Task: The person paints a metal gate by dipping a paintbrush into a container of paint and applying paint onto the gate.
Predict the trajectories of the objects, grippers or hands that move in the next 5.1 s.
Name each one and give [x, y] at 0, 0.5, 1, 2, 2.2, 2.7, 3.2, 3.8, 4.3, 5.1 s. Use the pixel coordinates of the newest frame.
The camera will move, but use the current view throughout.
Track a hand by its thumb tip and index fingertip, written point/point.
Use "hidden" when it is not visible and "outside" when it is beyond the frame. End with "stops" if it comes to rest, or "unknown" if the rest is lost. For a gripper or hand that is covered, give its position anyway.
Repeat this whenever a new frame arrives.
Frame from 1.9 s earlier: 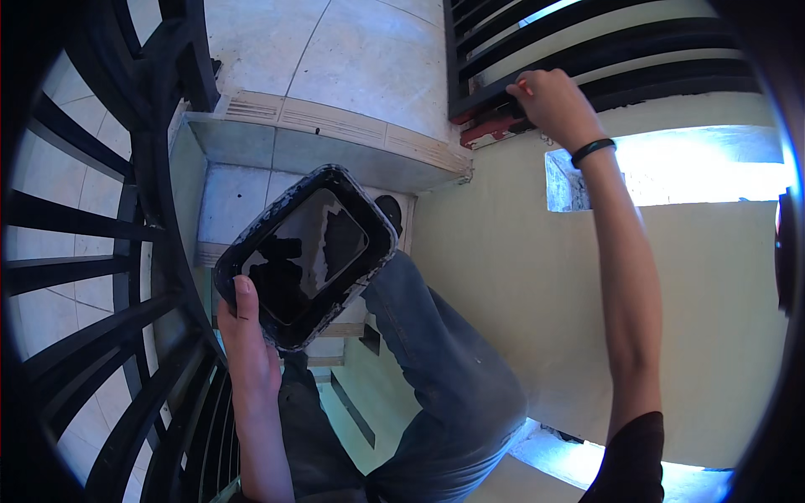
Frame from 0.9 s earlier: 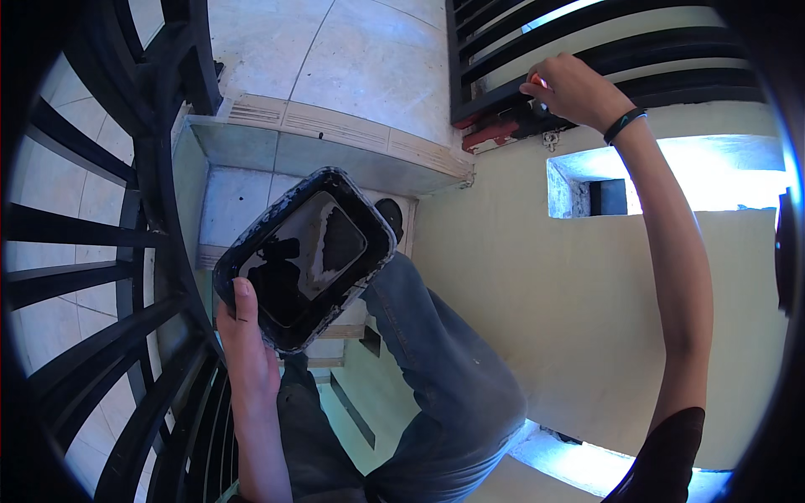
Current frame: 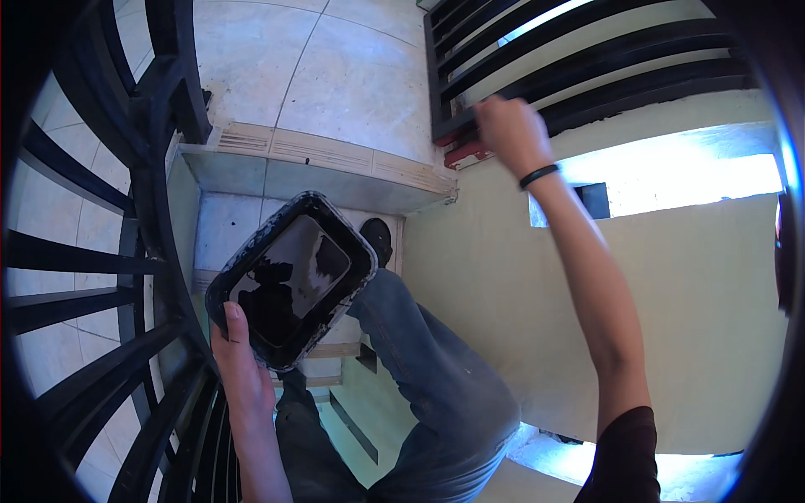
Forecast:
black rectangular paint container: [292, 279] [296, 276] [323, 257] [318, 246] [314, 249] [319, 242] [306, 230] [296, 205] [273, 180] [170, 391]
orange-handled paintbrush: [505, 123] [518, 167] [529, 220] [558, 164] [608, 156] [538, 201] [584, 218] [591, 212] [667, 233] [682, 327]
left hand: [224, 303]/[234, 288] [230, 296]/[241, 280] [262, 267]/[278, 258] [248, 251]/[270, 238] [246, 255]/[266, 242] [256, 244]/[266, 236] [241, 238]/[255, 229] [218, 207]/[245, 206] [211, 293]/[166, 213] unknown
right hand: [481, 107]/[493, 120] [525, 88]/[537, 105] [562, 238]/[550, 222] [553, 173]/[562, 160] [590, 168]/[607, 150] [528, 228]/[544, 204] [582, 242]/[588, 224] [604, 230]/[596, 214] [675, 254]/[666, 236] [680, 346]/[679, 326]

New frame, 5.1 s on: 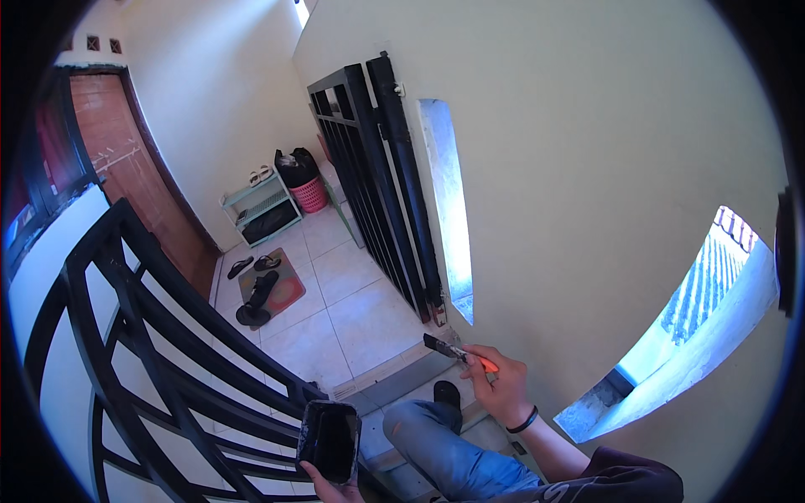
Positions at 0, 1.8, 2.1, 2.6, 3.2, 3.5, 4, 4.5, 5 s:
black rectangular paint container: [330, 441] [392, 406] [390, 407] [386, 412] [379, 417] stops
orange-handled paintbrush: [459, 353] [433, 318] [434, 320] [426, 315] [423, 318] [427, 321] stops
left hand: [300, 462]/[314, 449] [363, 419]/[372, 416] [358, 420]/[367, 416] [351, 426]/[361, 422] [345, 432]/[355, 425] stops
right hand: [472, 358]/[468, 349] [435, 322]/[435, 317] [436, 328]/[436, 322] [426, 318]/[427, 315] [421, 319]/[424, 318] [425, 324]/[427, 323] stops

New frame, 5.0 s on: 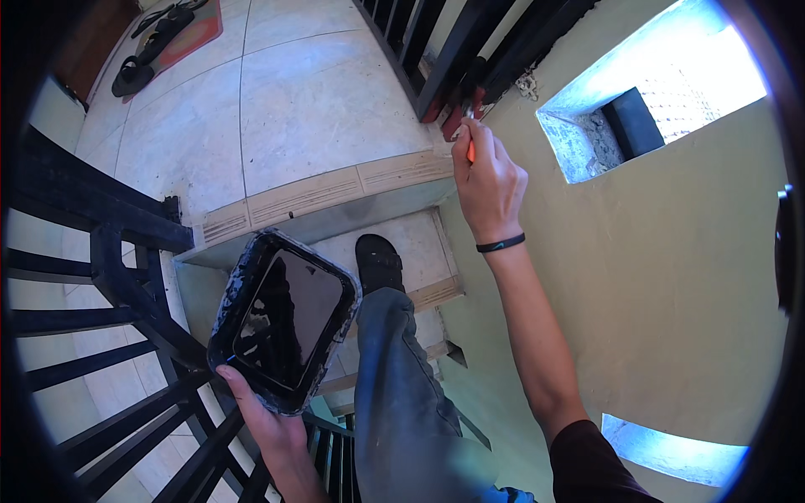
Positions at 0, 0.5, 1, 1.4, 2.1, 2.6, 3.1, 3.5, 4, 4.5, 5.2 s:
black rectangular paint container: [284, 321] [299, 311] [355, 298] [365, 292] [363, 261] [384, 198] [379, 177] [345, 205] [337, 223] [338, 231] [338, 242]
orange-handled paintbrush: [472, 126] [481, 157] [484, 294] [432, 288] [436, 263] [480, 201] [505, 162] [482, 181] [506, 160] [492, 163] [481, 174]
left hand: [216, 368]/[236, 330] [230, 356]/[257, 321] [291, 325]/[312, 309] [311, 313]/[332, 304] [304, 282]/[325, 273] [330, 204]/[352, 209] [324, 181]/[346, 184] [283, 218]/[305, 207] [269, 243]/[294, 226] unknown
right hand: [463, 133]/[469, 130] [491, 164]/[494, 158] [570, 259]/[521, 273] [443, 256]/[448, 276] [485, 275]/[463, 263] [533, 214]/[496, 206] [534, 201]/[516, 187] [503, 207]/[488, 196] [530, 193]/[511, 181] [520, 189]/[501, 180] [510, 185]/[490, 178]

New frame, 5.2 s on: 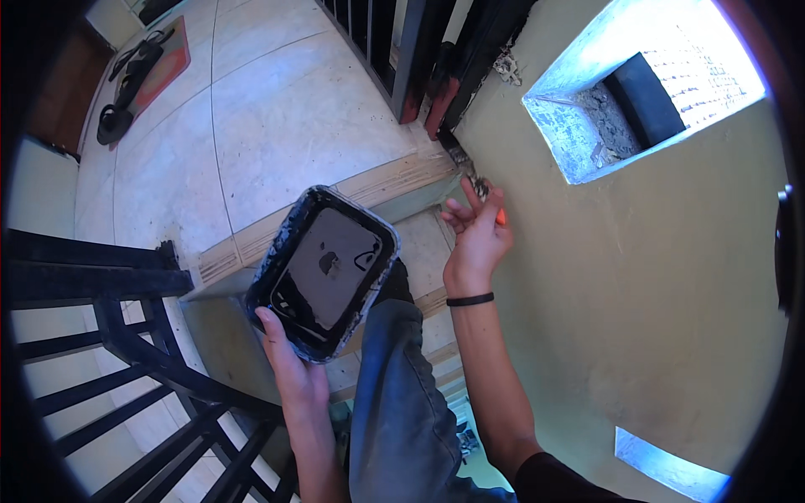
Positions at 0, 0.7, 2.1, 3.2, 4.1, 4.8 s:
black rectangular paint container: [323, 273] [314, 305] [320, 304] [322, 302] [320, 302] [308, 304]
orange-handled paintbrush: [472, 175] [482, 173] [496, 137] [492, 137] [504, 134] [479, 105]
left hand: [255, 311]/[280, 282] [249, 344]/[270, 310] [252, 347]/[272, 311] [249, 347]/[270, 309] [248, 350]/[270, 308] [236, 353]/[256, 313]
right hand: [505, 185]/[484, 177] [511, 187]/[494, 172] [492, 155]/[505, 134] [481, 164]/[502, 138] [491, 164]/[511, 131] [459, 122]/[480, 103]

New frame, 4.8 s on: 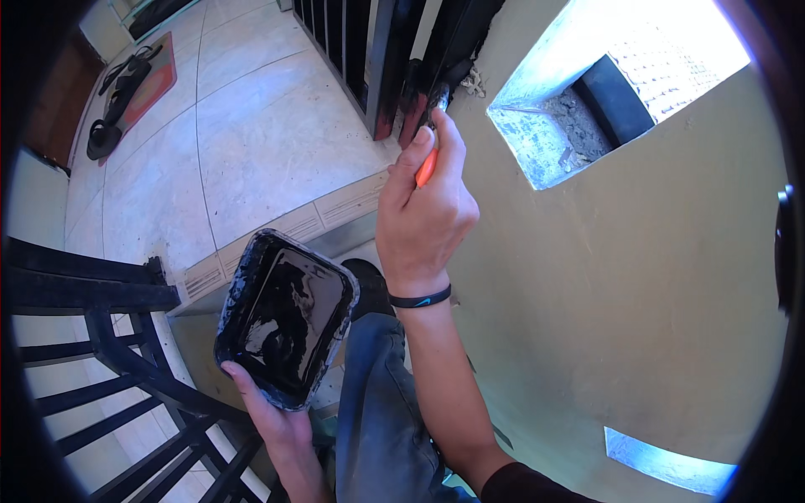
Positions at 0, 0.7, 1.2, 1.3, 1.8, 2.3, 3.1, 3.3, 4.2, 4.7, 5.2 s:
orange-handled paintbrush: [436, 118] [443, 136] [453, 139] [468, 137] [486, 120] [474, 161] [437, 173] [453, 155] [445, 172] [442, 175] [447, 178]
right hand: [417, 137]/[439, 116] [431, 155]/[446, 134] [447, 159]/[463, 134] [457, 157]/[471, 133] [503, 131]/[496, 113] [493, 172]/[480, 150] [432, 193]/[445, 169] [440, 184]/[455, 158] [441, 193]/[451, 169] [441, 189]/[445, 172] [454, 191]/[454, 174]

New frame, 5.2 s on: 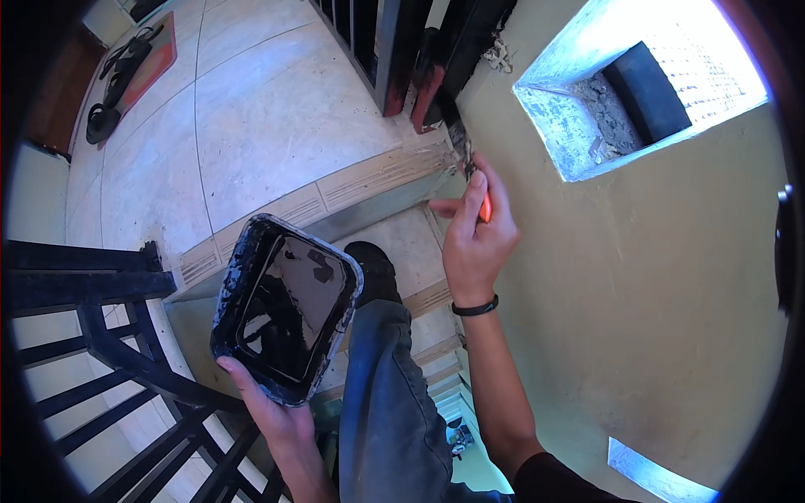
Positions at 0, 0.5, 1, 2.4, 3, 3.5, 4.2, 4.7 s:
black rectangular paint container: [287, 309] [296, 312] hidden hidden [286, 331] [292, 337] stops
right hand: [476, 175]/[475, 157] [467, 178]/[469, 161] [470, 173]/[464, 158] [483, 173]/[471, 158] [476, 179]/[466, 164] [473, 175]/[460, 165] [486, 168]/[472, 158] [483, 179]/[472, 165]

